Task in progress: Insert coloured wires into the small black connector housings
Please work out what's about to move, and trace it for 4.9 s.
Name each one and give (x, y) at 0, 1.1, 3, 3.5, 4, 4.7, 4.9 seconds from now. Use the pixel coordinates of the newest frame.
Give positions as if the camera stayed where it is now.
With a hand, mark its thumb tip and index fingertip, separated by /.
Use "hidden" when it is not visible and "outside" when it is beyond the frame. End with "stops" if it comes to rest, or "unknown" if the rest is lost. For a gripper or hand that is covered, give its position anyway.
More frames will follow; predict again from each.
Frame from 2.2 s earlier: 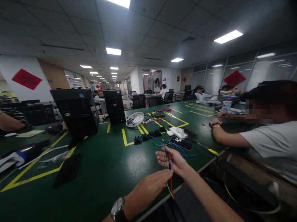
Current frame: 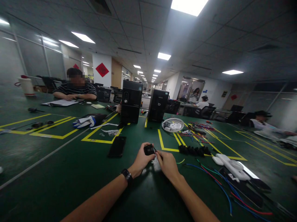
black connector housing: (149, 150) (146, 149) hidden hidden (146, 169) (145, 142) (145, 144)
black connector housing: (182, 149) (182, 149) (182, 149) (182, 149) (182, 149) (164, 151) (156, 155)
green wire with yellow end: (179, 162) (175, 173) (178, 177) (160, 156) (62, 177) stops
left hand: (155, 155)/(151, 145) (152, 146)/(148, 143) unknown
right hand: (157, 153)/(155, 156) (152, 158)/(150, 160) (156, 162)/(157, 165) (138, 141)/(137, 139) (144, 144)/(142, 140) (167, 153)/(166, 152) (162, 160)/(158, 157)

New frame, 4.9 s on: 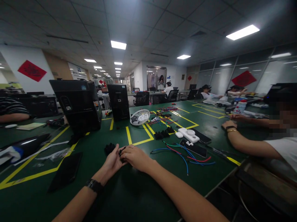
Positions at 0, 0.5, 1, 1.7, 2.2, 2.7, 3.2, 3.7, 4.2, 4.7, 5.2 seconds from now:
black connector housing: (123, 155) (124, 158) (119, 158) (115, 156) (113, 158) (114, 159) (112, 157) (113, 155) (111, 158) (98, 155) (110, 161)
long blue wire: hidden (156, 152) (120, 171) (114, 155) (116, 156) (116, 161) (115, 162) (114, 163) (113, 164) (126, 150) outside
left hand: (122, 146)/(128, 147) (122, 150)/(125, 149) (116, 150)/(118, 147) (112, 148)/(115, 146) (112, 148)/(115, 147) (120, 150)/(119, 148) (122, 152)/(119, 147) (122, 151)/(119, 148) (111, 147)/(116, 147) (96, 147)/(101, 147) (109, 149)/(115, 148)
right hand: (124, 159)/(120, 158) (162, 153)/(161, 150) (131, 138)/(132, 139) (125, 153)/(126, 153) (126, 156)/(127, 156) (124, 161)/(123, 159) (121, 163)/(121, 161) (121, 164)/(121, 162) (125, 160)/(124, 160) (131, 146)/(131, 149) outside/(6, 168)

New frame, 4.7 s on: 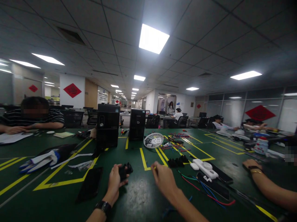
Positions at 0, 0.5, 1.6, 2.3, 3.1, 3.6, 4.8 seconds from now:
black connector housing: (125, 171) (135, 179) (135, 165) stops
black connector housing: (172, 163) (172, 163) (172, 163) (178, 162) (154, 173) (144, 177) (139, 178)
long blue wire: (155, 170) outside (56, 214) stops
red wire: (213, 198) (213, 198) (213, 198) (213, 198) (213, 198) (213, 198) (178, 197)
left hand: (121, 163)/(124, 164) (132, 168)/(136, 168) (127, 171)/(129, 163) (127, 168)/(129, 158) (147, 175)/(145, 172) (144, 172)/(146, 170) (137, 172)/(135, 169)
right hand: (154, 168)/(153, 171) (65, 162)/(71, 167) (135, 167)/(133, 160) (165, 159)/(165, 159) (155, 171)/(152, 167) (142, 181)/(142, 165) (149, 177)/(146, 174)

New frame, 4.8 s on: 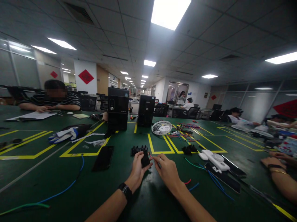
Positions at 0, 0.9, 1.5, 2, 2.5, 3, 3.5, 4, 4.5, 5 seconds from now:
black connector housing: (145, 160) (145, 157) (144, 155) (140, 154) (143, 161) (147, 167) (143, 163) (152, 149) stops
black connector housing: (187, 150) (187, 150) (187, 150) (187, 150) (187, 150) (187, 150) (187, 150) (187, 150) (187, 150) (178, 149)
red wire: (186, 183) (183, 182) (183, 182) (180, 180) (174, 181) (77, 148) (73, 185) stops
left hand: (144, 154)/(143, 152) (149, 156)/(147, 153) (149, 153)/(144, 150) (137, 145)/(139, 144) unknown
right hand: (156, 161)/(152, 158) (152, 169)/(148, 163) (153, 167)/(150, 166) (154, 164)/(149, 159) (150, 167)/(148, 168) (79, 149)/(87, 146) (144, 171)/(141, 155) (154, 153)/(151, 142) (152, 152)/(150, 140) (179, 149)/(180, 147)

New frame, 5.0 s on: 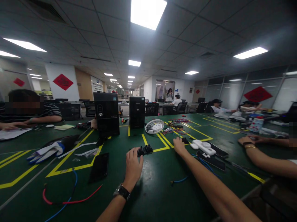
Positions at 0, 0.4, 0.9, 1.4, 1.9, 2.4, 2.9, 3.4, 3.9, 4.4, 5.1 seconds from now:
black connector housing: (172, 143) (167, 144) (164, 147) (148, 166) (147, 163) (141, 161) (143, 161) (142, 160) (147, 160) stops
green wire: (189, 155) (189, 155) (189, 155) (189, 155) (177, 147) (167, 168) (160, 166) (158, 171) (153, 156) (154, 155) (153, 165)
left hand: (141, 155)/(140, 148) (151, 160)/(151, 156) (152, 158)/(151, 156) (148, 157)/(150, 157) (145, 155)/(146, 153) (140, 154)/(141, 153) (140, 155)/(142, 154) (140, 154)/(141, 153) (144, 155)/(144, 153) (148, 157)/(150, 151) (146, 154)/(149, 154)
right hand: (173, 144)/(174, 141) (170, 143)/(170, 140) (165, 152)/(163, 147) (168, 158)/(166, 152) (178, 149)/(177, 149) (176, 170)/(167, 170) (161, 163)/(161, 162) (159, 167)/(159, 169) (154, 155)/(155, 161) (153, 157)/(156, 162) (153, 162)/(154, 168)

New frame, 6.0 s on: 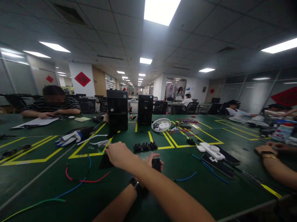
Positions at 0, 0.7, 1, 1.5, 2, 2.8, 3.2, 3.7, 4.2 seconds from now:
black connector housing: (156, 165) (164, 147) (161, 144) stops
black connector housing: (191, 142) (191, 142) (191, 142) (185, 144) (179, 145) (150, 158) (147, 154) (150, 155) (154, 157)
green wire: (105, 151) (74, 172) stops
blue wire: (186, 179) (186, 179) (186, 179) (186, 179) (186, 179) (177, 180) (154, 153) (154, 154) (156, 157)
left hand: (155, 152)/(160, 155) (146, 149)/(145, 145) (141, 150)/(138, 145) (146, 150)/(145, 141) (157, 158)/(157, 151) (146, 148)/(150, 149) (145, 149)/(149, 148) (148, 148)/(152, 148) (153, 152)/(157, 152)
right hand: (106, 150)/(110, 153) (166, 150)/(162, 144) (163, 147)/(159, 142) (184, 141)/(186, 138) (178, 143)/(178, 141) (180, 184)/(177, 182) (154, 152)/(156, 155) (153, 153)/(155, 156) (156, 157)/(159, 160)

